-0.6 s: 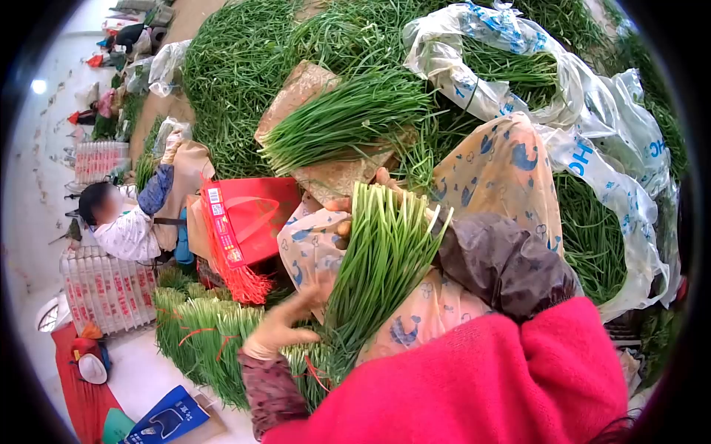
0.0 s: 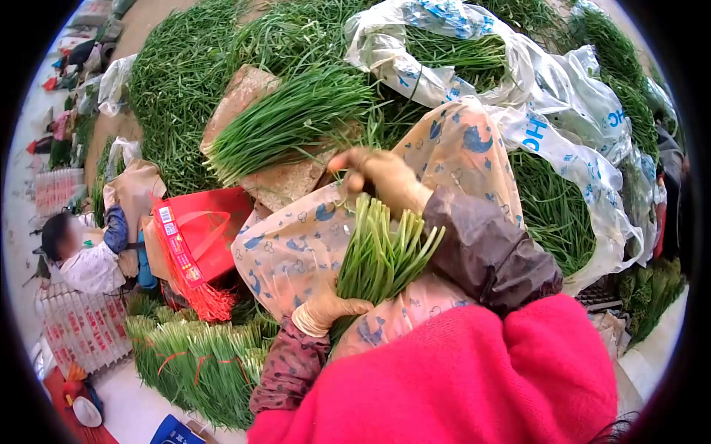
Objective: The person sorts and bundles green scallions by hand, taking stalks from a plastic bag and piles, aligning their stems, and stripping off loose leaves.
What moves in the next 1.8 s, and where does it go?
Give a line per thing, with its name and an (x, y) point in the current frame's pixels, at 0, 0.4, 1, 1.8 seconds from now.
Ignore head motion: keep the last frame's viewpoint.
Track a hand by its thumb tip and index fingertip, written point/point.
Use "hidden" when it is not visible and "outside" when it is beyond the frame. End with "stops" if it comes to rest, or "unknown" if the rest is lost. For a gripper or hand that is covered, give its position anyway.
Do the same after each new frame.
bunch of green scallions: (375, 266) (327, 270) (340, 201) (195, 262)
left hand: (371, 309)/(373, 262) (340, 307)/(333, 271) (351, 292)/(339, 262) (188, 241)/(173, 214)
right hand: (352, 154)/(339, 170) (389, 250)/(360, 194) (297, 93)/(298, 70) (155, 274)/(100, 183)

